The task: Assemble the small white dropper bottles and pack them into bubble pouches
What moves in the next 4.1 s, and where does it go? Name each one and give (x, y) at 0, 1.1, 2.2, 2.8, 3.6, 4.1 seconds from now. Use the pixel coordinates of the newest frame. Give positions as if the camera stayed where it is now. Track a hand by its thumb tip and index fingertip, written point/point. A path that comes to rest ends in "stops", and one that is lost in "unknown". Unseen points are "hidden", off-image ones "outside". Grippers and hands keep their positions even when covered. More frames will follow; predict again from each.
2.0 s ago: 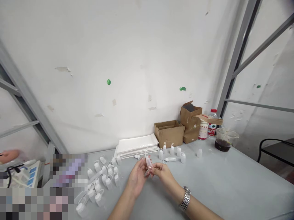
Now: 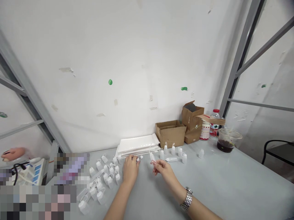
small white dropper bottle: (153, 158) (152, 160) (151, 164) stops
white dropper nozzle cap: (138, 159) (143, 161) (146, 161) stops
left hand: (137, 161)/(138, 158) (146, 159)/(144, 157) (145, 161)/(145, 159) stops

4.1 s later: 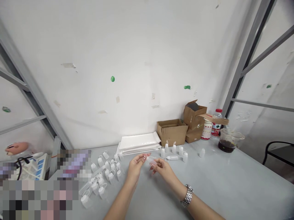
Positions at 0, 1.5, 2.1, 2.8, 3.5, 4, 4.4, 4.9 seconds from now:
left hand: (147, 157)/(148, 156) (146, 156)/(148, 155) (146, 156)/(144, 153) (149, 160)/(150, 156) (150, 160)/(148, 157) (149, 159)/(148, 158) (143, 153)/(144, 150) (144, 154)/(147, 154)

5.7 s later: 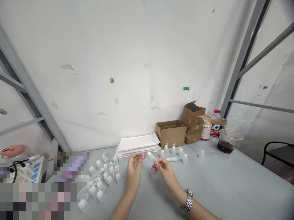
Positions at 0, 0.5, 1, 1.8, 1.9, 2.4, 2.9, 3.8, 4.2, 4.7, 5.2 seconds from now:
small white dropper bottle: (152, 158) (153, 159) (152, 161) (151, 162) (151, 162) (151, 161) (150, 161) (150, 163) (150, 163) (150, 163) (154, 156)
left hand: (143, 156)/(143, 155) (148, 161)/(147, 156) (149, 161)/(147, 158) (153, 163)/(148, 160) (153, 163)/(148, 160) (152, 163)/(148, 160) (153, 163)/(148, 162) (148, 162)/(150, 154) (148, 161)/(150, 154) (149, 162)/(151, 154) (141, 155)/(147, 153)
right hand: (154, 160)/(154, 164) (153, 163)/(153, 165) (152, 166)/(152, 167) (153, 168)/(153, 172) (153, 168)/(153, 172) (152, 168)/(152, 171) (151, 168)/(152, 173) (150, 169)/(151, 173) (149, 168)/(151, 172) (148, 169)/(150, 173) (153, 162)/(151, 162)

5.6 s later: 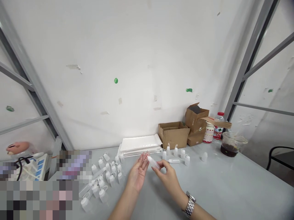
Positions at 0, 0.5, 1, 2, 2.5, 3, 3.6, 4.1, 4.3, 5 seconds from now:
small white dropper bottle: (153, 163) (151, 169) (151, 170) (151, 171) (151, 168) (155, 167) (201, 170) (196, 168) stops
small white dropper bottle: (204, 157) (204, 157) (204, 157) (204, 157) (204, 157) (204, 157) (204, 157) (204, 157) (204, 157) (183, 148)
white dropper nozzle cap: (149, 158) (146, 164) (146, 165) (147, 166) (147, 163) (153, 163) (202, 166) (196, 165) stops
left hand: (142, 158)/(143, 153) (140, 155)/(143, 150) (142, 156)/(145, 149) (144, 158)/(142, 149) (143, 155)/(147, 155) (136, 152)/(139, 148) (138, 162)/(137, 159) (137, 163)/(137, 161) (137, 163)/(137, 162) (146, 167)/(135, 158)
right hand: (154, 167)/(156, 167) (153, 173)/(154, 175) (153, 174)/(154, 175) (153, 175)/(154, 179) (151, 173)/(153, 175) (155, 173)/(153, 169) (199, 171)/(199, 170) (205, 170)/(203, 162) (204, 159)/(210, 151) (179, 148)/(178, 147)

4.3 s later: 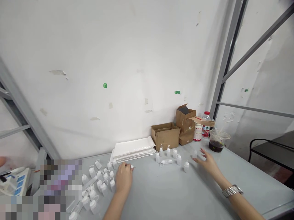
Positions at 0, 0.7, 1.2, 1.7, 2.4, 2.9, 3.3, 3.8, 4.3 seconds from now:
small white dropper bottle: (195, 155) (173, 148) (156, 160) (154, 163) (153, 165) (153, 165) (153, 164) (147, 170) (147, 172)
thin white plastic cap tether: hidden hidden hidden hidden hidden (139, 170) (138, 173) (140, 167) (146, 164)
left hand: (130, 167)/(131, 167) (139, 171)/(128, 163) (141, 169)/(135, 160) (127, 178)/(131, 173) (129, 173)/(130, 167) (140, 169)/(141, 169) (142, 174)/(139, 172) (141, 162)/(139, 166) (143, 164)/(145, 166)
right hand: (194, 157)/(199, 148) (169, 149)/(168, 148) (153, 163)/(152, 162) (151, 165)/(150, 165) (150, 166)/(149, 168) (149, 166)/(149, 169) (150, 165)/(149, 168) (144, 175)/(143, 176) (146, 176)/(144, 177)

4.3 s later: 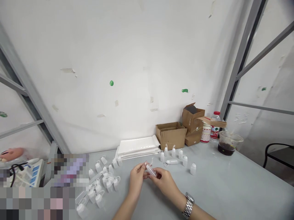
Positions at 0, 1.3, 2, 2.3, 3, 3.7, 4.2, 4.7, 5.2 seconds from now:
thin white plastic cap tether: (150, 163) (149, 165) (146, 161) (147, 158) (145, 159) (147, 155) (147, 157) (143, 159) (143, 160)
left hand: (147, 163)/(149, 164) (152, 164)/(155, 164) (149, 162)/(153, 162) (148, 162)/(152, 160) (151, 165)/(155, 164) (149, 160)/(154, 160) (153, 165)/(156, 159) (145, 160)/(149, 159) (147, 162)/(150, 159)
right hand: (151, 175)/(148, 176) (154, 172)/(153, 174) (150, 173)/(153, 180) (152, 167)/(150, 176) (154, 167)/(154, 179) (156, 165)/(151, 174) (157, 165)/(155, 174) (150, 169)/(149, 171) (152, 169)/(151, 175)

